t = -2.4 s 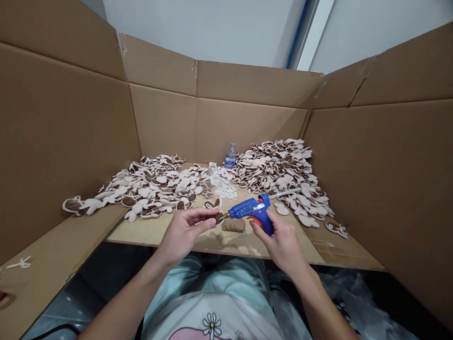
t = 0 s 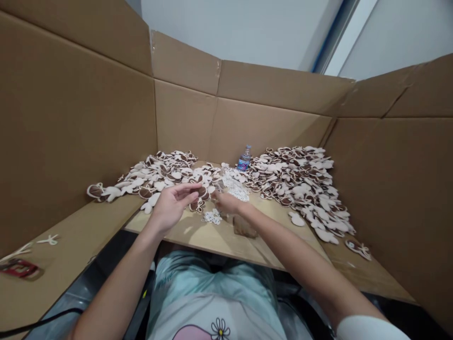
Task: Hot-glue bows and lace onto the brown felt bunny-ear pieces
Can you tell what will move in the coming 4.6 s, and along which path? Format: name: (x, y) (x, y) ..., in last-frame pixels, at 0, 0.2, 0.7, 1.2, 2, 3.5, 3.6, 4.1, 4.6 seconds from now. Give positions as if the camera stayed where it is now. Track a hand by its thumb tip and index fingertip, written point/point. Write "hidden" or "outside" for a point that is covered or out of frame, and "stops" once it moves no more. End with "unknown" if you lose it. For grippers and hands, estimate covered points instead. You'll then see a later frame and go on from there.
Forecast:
brown felt bunny piece: (200, 190) (199, 188) (198, 190) (200, 191) (228, 212) (249, 226) (250, 228) (251, 231) (255, 237)
small white label: hidden hidden hidden hidden (254, 237) (257, 245) (256, 246) (257, 246) (255, 253)
left hand: (202, 194)/(203, 186) (200, 194)/(202, 185) (200, 194)/(202, 186) (201, 195)/(204, 188) (232, 224)/(234, 214) (253, 246)/(255, 235) (253, 245)/(256, 238) (254, 246)/(256, 246) (256, 252)/(255, 248)
right hand: (211, 204)/(210, 200) (207, 203)/(206, 198) (209, 207)/(208, 202) (210, 200)/(211, 198) (255, 240)/(261, 245) (260, 246)/(271, 245) (260, 246)/(271, 246) (260, 248)/(272, 248) (259, 256)/(268, 238)

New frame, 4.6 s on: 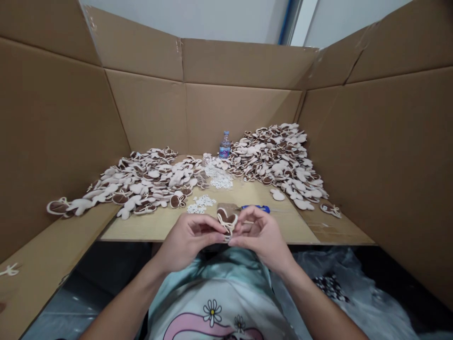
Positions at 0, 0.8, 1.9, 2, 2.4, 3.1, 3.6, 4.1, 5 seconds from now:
blue hot glue gun: (258, 209) (258, 209) (256, 211) (256, 212) (260, 206) (241, 199) (242, 198) (244, 198) (246, 196)
brown felt bunny piece: (177, 201) (177, 201) (176, 204) (176, 203) (176, 198) (202, 200) stops
left hand: (227, 238)/(227, 234) (230, 251)/(224, 241) (183, 208)/(184, 204) (181, 208)/(183, 202) (185, 202)/(178, 196) (201, 203)/(197, 202) stops
right hand: (231, 241)/(241, 221) (230, 237)/(226, 235) (259, 212)/(268, 222) (263, 221)/(272, 225) (266, 218)/(270, 221) (238, 216)/(243, 216) (242, 215)/(245, 217) (245, 214)/(246, 217) (248, 212)/(252, 216)

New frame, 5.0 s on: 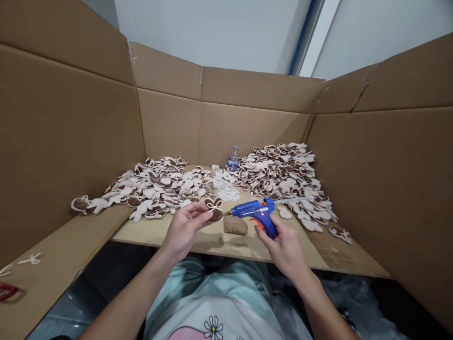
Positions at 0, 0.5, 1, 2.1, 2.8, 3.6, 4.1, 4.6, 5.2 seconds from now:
blue hot glue gun: (256, 210) (265, 224) (260, 226) stops
brown felt bunny piece: (214, 211) (208, 206) (200, 201) (199, 200) (213, 209) (217, 216) (220, 220) (220, 221) (230, 235)
small white label: hidden hidden hidden (220, 203) (226, 223) (223, 228) (224, 231) (222, 233) (231, 250)
left hand: (214, 213)/(208, 211) (207, 207)/(202, 205) (200, 203)/(194, 200) (199, 202)/(198, 200) (217, 227)/(217, 214) (221, 229)/(220, 223) (222, 233)/(221, 229) (219, 229)/(219, 224) (236, 256)/(232, 243)
right hand: (257, 225)/(260, 230) (266, 232)/(267, 238) (256, 224)/(255, 223) (223, 205)/(219, 207) (232, 228)/(240, 226) (230, 231)/(238, 233) (228, 231)/(241, 231) (244, 227)/(248, 223) (240, 247)/(230, 240)

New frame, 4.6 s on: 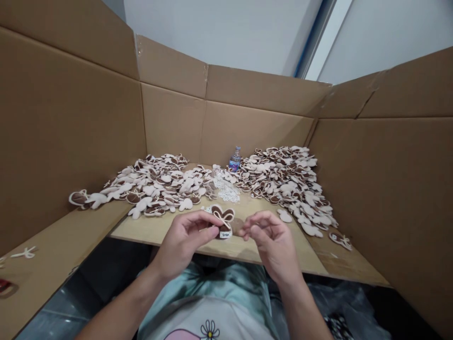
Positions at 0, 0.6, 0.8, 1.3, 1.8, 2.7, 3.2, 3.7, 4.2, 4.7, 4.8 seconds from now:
blue hot glue gun: (261, 230) (261, 230) (261, 230) (261, 230) (261, 230) (265, 231) (270, 224) (268, 210) (256, 214) stops
brown felt bunny piece: (223, 222) (232, 236) (233, 243) (241, 241) hidden hidden hidden hidden hidden hidden hidden
brown felt bunny piece: (185, 203) (185, 203) (185, 203) (185, 203) (185, 203) (183, 207) (189, 212) (196, 205) (218, 217) (219, 221) (219, 221)
small white label: (224, 234) (232, 253) (235, 258) hidden hidden hidden hidden hidden hidden hidden hidden
left hand: (222, 230)/(221, 226) (238, 259)/(233, 245) (237, 264)/(236, 250) (212, 210)/(213, 218) (184, 197)/(182, 206) (180, 205)/(187, 203) (189, 217)/(192, 211) (198, 207)/(193, 204) (217, 218)/(213, 213) (221, 223)/(217, 217) (221, 223)/(216, 217)
right hand: (247, 229)/(251, 225) (242, 250)/(232, 242) (239, 248)/(233, 246) (250, 234)/(245, 232) (272, 219)/(272, 226) (269, 244)/(280, 247) (272, 237)/(278, 241) (268, 222)/(269, 219) (254, 230)/(259, 232) (257, 232)/(261, 237) (257, 232)/(262, 238)

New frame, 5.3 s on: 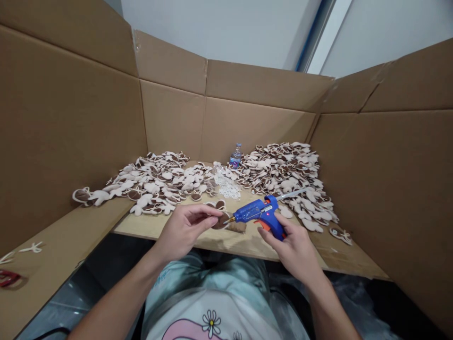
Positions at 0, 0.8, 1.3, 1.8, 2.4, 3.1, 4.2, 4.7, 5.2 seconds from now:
blue hot glue gun: (260, 211) (265, 210) (273, 204) (264, 223) (265, 241) stops
brown felt bunny piece: (219, 216) (220, 216) (217, 213) (199, 196) (196, 199) (196, 196) (199, 197) (199, 196) (204, 199)
small white label: hidden hidden hidden hidden hidden hidden hidden (212, 209) (224, 209)
left hand: (220, 219)/(224, 216) (220, 219)/(224, 216) (217, 214)/(221, 213) (201, 199)/(201, 194) (198, 197)/(195, 196) (197, 197)/(195, 194) (199, 198)/(202, 194) (198, 197)/(201, 194) (211, 212)/(207, 199)
right hand: (259, 227)/(261, 230) (264, 226)/(263, 225) (271, 222)/(272, 223) (262, 232)/(274, 243) (216, 204)/(218, 202) (215, 203)/(216, 203) (217, 210)/(213, 213) (213, 208)/(213, 209) (226, 210)/(229, 211)

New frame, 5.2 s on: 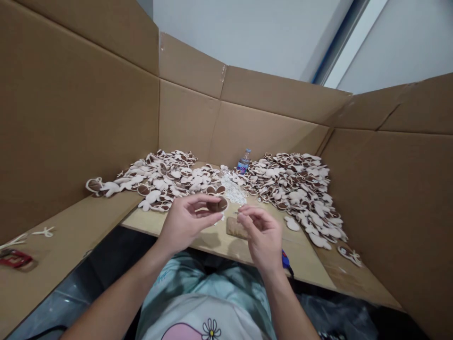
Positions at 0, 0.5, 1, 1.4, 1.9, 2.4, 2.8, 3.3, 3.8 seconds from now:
blue hot glue gun: (285, 259) (285, 259) (285, 259) (285, 259) (285, 259) (285, 259) (285, 259) (285, 259) (276, 234)
brown felt bunny piece: (218, 201) (224, 207) (226, 210) (228, 212) (229, 215) (240, 234) (242, 250) hidden hidden
small white label: (237, 213) (230, 221) (232, 222) (233, 226) (234, 229) (239, 249) hidden hidden hidden
left hand: (225, 215)/(221, 202) (228, 221)/(228, 213) (228, 221)/(228, 219) (230, 227)/(227, 222) (231, 229)/(223, 222) (246, 261)/(236, 242) (246, 275)/(241, 262) (203, 194)/(203, 203) (192, 206)/(195, 198)
right hand: (239, 215)/(242, 216) (231, 223)/(234, 224) (232, 223)/(236, 224) (235, 226)/(242, 230) (238, 239)/(252, 224) (256, 250)/(249, 231) (249, 251)/(245, 256) (272, 219)/(267, 213) (273, 237)/(275, 242)

